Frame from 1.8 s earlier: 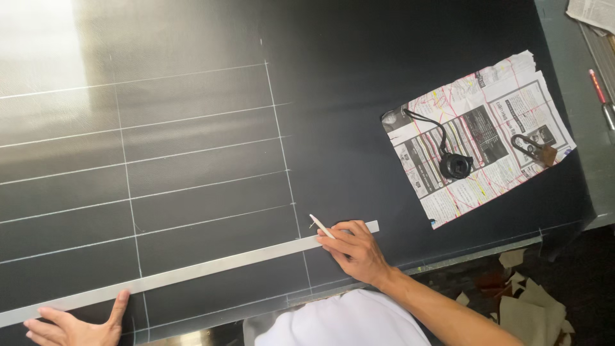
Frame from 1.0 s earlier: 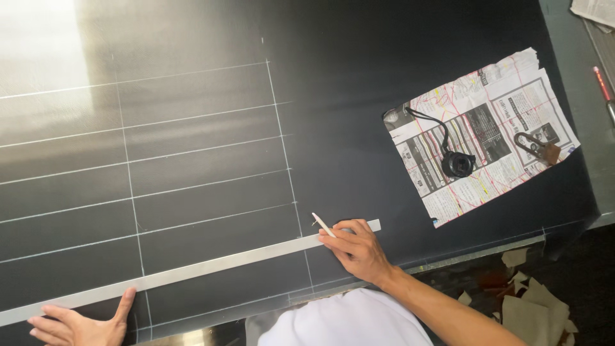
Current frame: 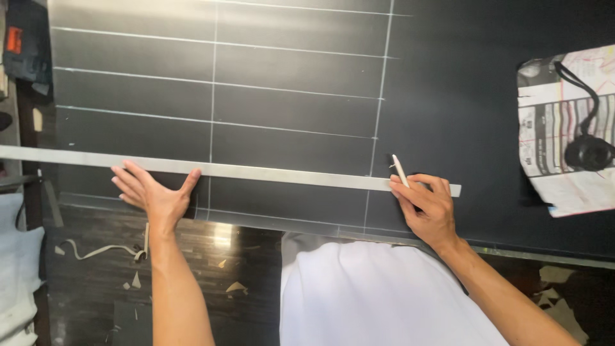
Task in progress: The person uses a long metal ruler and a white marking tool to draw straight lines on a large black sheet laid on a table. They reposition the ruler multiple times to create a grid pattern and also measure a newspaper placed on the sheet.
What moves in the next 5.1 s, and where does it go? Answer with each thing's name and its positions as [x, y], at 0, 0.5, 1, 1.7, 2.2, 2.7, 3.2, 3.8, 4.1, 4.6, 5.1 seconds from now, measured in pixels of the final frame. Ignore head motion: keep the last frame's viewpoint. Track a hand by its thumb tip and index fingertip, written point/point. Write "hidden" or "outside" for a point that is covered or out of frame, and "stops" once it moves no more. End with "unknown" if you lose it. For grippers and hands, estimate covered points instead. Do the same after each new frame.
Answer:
long metal ruler: [219, 170] [216, 190] [212, 181] [217, 166] [216, 173] [206, 181] [159, 204] [191, 180] [216, 171] [301, 190] [344, 203]
white marking pen: [400, 171] [394, 181] [392, 175] [393, 172] [391, 173] [290, 174] [136, 199] [306, 179] [400, 181] [341, 216] [281, 232]
left hand: [199, 174]/[122, 164] [204, 191]/[127, 189] [201, 181]/[124, 176] [204, 169]/[127, 158] [206, 174]/[129, 165] [203, 183]/[122, 182] [216, 201]/[136, 210] [219, 183]/[140, 185] [237, 177]/[155, 175] [219, 211]/[199, 194] [243, 218]/[234, 199]
right hand: [393, 194]/[392, 184] [390, 201]/[387, 192] [387, 197]/[385, 186] [385, 193]/[383, 183] [384, 195]/[381, 183] [315, 181]/[293, 172] [156, 196]/[139, 195] [325, 186]/[306, 179] [416, 195]/[408, 179] [339, 220]/[338, 211] [288, 240]/[278, 229]

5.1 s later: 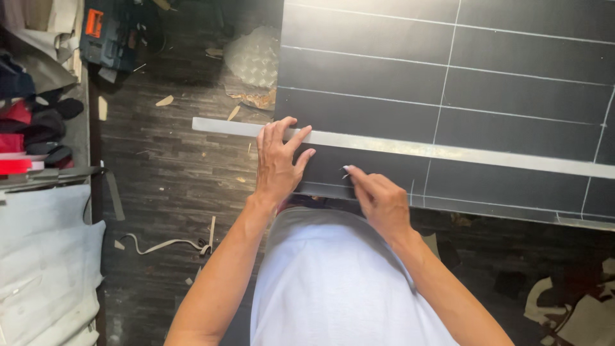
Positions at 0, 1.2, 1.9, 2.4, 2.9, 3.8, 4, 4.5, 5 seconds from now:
long metal ruler: [423, 150] [412, 144] [476, 69] outside outside outside stops
white marking pen: [350, 171] [458, 178] [460, 184] outside outside outside outside outside outside
left hand: [313, 152]/[309, 128] [266, 142]/[241, 134] [289, 115]/[283, 134] [469, 108]/[440, 117] outside outside outside outside outside
right hand: [355, 181]/[348, 167] [461, 185]/[460, 176] [464, 186]/[455, 183] outside outside outside outside outside outside

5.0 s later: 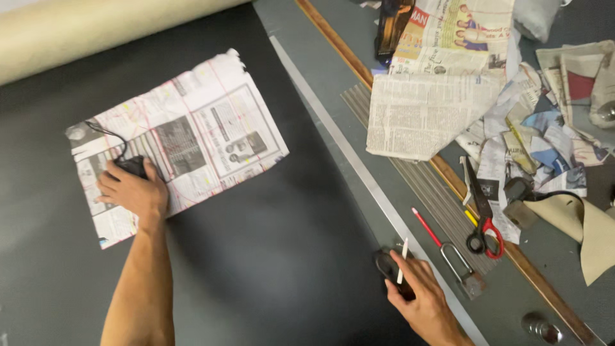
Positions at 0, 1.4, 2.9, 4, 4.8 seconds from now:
white marking pen: [403, 260] [480, 102] [452, 278] [458, 276] [432, 310]
newspaper pattern with dark adverts and red lines: [178, 146] [214, 229] stops
black tape measure with strap: [132, 169] [172, 226] stops
rusty brown padlock: [390, 270] [371, 281] hidden hidden hidden
newspaper pattern with 'Top 5 workouts' headline: [428, 113] [402, 131] [392, 301] [362, 281] [382, 300]
right hand: [387, 288]/[394, 253] [460, 108]/[472, 97] [446, 292]/[441, 279] [455, 280]/[447, 258] [421, 295]/[416, 300]

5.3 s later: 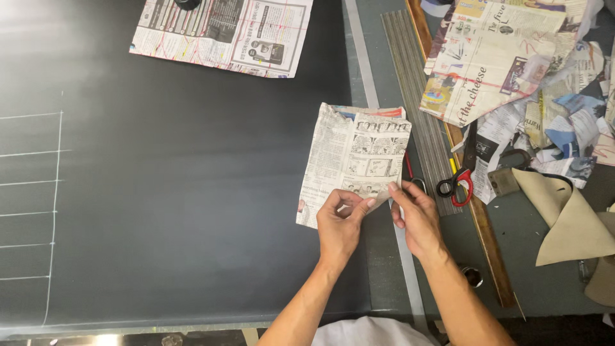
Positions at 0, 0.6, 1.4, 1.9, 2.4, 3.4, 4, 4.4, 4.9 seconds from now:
newspaper pattern with 'Top 5 workouts' headline: [354, 163] [352, 163] [304, 182] [299, 195] [302, 194] [302, 191] [303, 192] [301, 190] [295, 192]
left hand: [371, 201]/[362, 201] [377, 227]/[372, 222] [216, 232]/[208, 223] [212, 247]/[206, 241] [219, 253]/[208, 241] [218, 253]/[219, 252] [217, 260]/[214, 249] [219, 261]/[212, 247] [207, 263]/[202, 255]
right hand: [391, 188]/[387, 185] [385, 200]/[386, 191] [391, 202]/[394, 193] [393, 201]/[396, 194] [395, 200]/[397, 193] [395, 194]/[398, 186] [396, 194]/[398, 187] [396, 193]/[397, 187] [386, 191]/[388, 181]

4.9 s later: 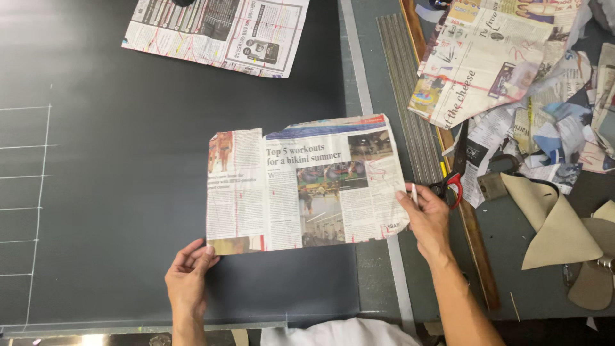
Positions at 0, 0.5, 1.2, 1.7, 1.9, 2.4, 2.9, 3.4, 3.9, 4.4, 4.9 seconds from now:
white marking pen: [414, 194] [400, 188] [307, 239] [363, 222] [393, 210] [427, 212] [445, 199] [474, 213] [475, 280] [442, 266] [306, 252]
newspaper pattern with 'Top 5 workouts' headline: [306, 186] [260, 183] [273, 187] [260, 186] [271, 179] [206, 191] [243, 196] [254, 220] [234, 215] [241, 187] [256, 174]
shiny metal ring weight: hidden [455, 285] [455, 285] [455, 285] [455, 285] [455, 285] [455, 285] [455, 285] [455, 285] [421, 253] [304, 238]
left hand: [209, 249]/[202, 241] [179, 261]/[171, 255] [252, 280]/[240, 268] [201, 259]/[193, 248] [244, 213]/[243, 195] [250, 216]/[226, 198] [316, 238]/[287, 215] [300, 217]/[283, 194] [253, 236]/[222, 225] [288, 260]/[263, 232] [280, 274]/[245, 231]
right hand: [398, 196]/[400, 186] [386, 185]/[389, 173] [297, 245]/[299, 223] [351, 215]/[344, 210] [380, 204]/[373, 196] [413, 201]/[405, 196] [433, 192]/[428, 186] [461, 206]/[459, 199] [453, 289]/[456, 261] [420, 268]/[425, 246] [294, 255]/[298, 232]

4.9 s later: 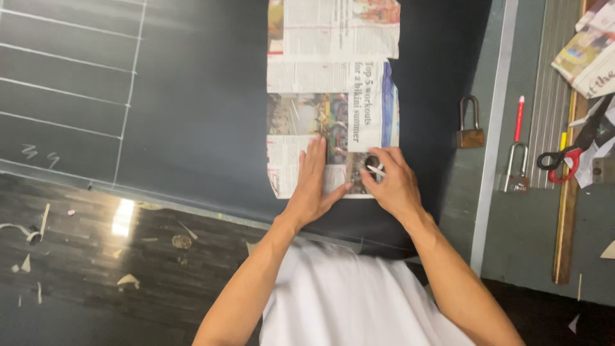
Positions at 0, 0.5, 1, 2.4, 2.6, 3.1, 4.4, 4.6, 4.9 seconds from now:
white marking pen: [376, 170] [430, 157] [455, 183] [509, 146] [494, 173] [499, 168] [417, 110] stops
black tape measure with strap: outside outside outside outside outside outside [233, 123] [235, 119] [239, 116]
newspaper pattern with 'Top 5 workouts' headline: [332, 96] [357, 91] [354, 100] [342, 99] stops
shiny metal ring weight: [372, 165] [419, 148] [402, 155] stops
left hand: [347, 187]/[320, 140] [314, 167]/[311, 135] [319, 167]/[318, 128] outside outside outside [241, 112]/[239, 106] stops
right hand: [364, 171]/[371, 149] [412, 154]/[427, 135] [437, 179]/[455, 159] [494, 137]/[499, 125] [479, 157]/[483, 148] [481, 152]/[488, 142] [396, 112]/[397, 100] [396, 112]/[396, 98] [399, 109]/[399, 95]

